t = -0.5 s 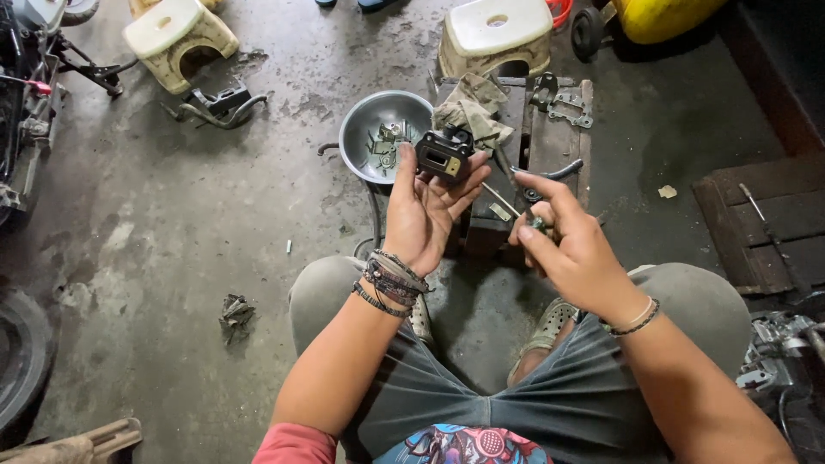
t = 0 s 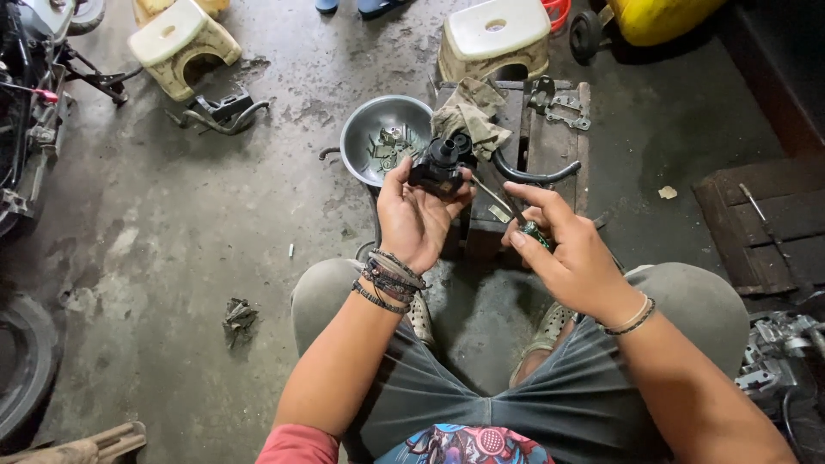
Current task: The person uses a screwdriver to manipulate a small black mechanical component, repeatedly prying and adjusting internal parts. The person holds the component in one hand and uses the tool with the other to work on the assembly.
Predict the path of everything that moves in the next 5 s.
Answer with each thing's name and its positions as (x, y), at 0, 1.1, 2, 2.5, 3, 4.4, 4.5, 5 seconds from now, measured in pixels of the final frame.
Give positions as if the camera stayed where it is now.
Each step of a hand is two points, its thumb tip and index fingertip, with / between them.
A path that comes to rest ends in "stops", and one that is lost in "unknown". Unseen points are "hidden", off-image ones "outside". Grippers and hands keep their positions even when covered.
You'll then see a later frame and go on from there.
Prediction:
small black mechanical component: (441, 166) (429, 186) (496, 247) (497, 247) (487, 253) (501, 269) (501, 262) (503, 243)
green-handled screwdriver: (518, 219) (521, 232) (532, 246) (536, 243) (517, 248) (537, 268) (544, 262) (545, 249)
left hand: (406, 156)/(451, 155) (386, 154)/(450, 158) (474, 245)/(507, 214) (467, 235)/(505, 218) (472, 260)/(496, 222) (498, 288)/(521, 243) (491, 261)/(521, 240) (480, 212)/(516, 220)
right hand: (518, 235)/(508, 188) (512, 243)/(508, 211) (516, 229)/(516, 260) (517, 229)/(517, 269) (503, 235)/(506, 271) (524, 269)/(531, 282) (526, 261)/(530, 281) (526, 236)/(528, 270)

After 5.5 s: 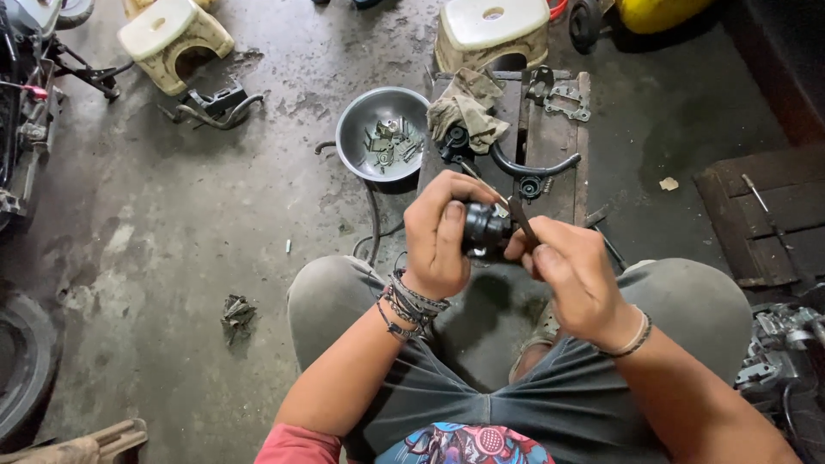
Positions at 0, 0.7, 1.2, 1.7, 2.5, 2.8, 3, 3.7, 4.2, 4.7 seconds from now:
small black mechanical component: (485, 227) (496, 220) (523, 251) (525, 259) (540, 268) (536, 269) (530, 266) (539, 241) (518, 231) (522, 218)
green-handled screwdriver: (531, 238) (547, 221) (573, 222) (573, 226) (570, 229) (577, 231) (574, 229) (602, 232) (581, 241) (556, 224)
left hand: (450, 199)/(490, 203) (488, 225)/(505, 195) (525, 256)/(540, 229) (525, 254)/(531, 238) (537, 284)/(535, 245) (536, 285)/(531, 247) (548, 309)/(533, 233) (535, 254)/(556, 193) (518, 235)/(537, 195) (506, 223)/(526, 189)
right hand: (540, 247)/(512, 261) (524, 225)/(520, 213) (549, 225)/(549, 232) (546, 221)/(547, 235) (538, 236)/(557, 259) (537, 240)/(551, 259) (541, 224)/(551, 252) (562, 216)/(575, 253) (541, 218)/(552, 250) (521, 224)/(536, 246)

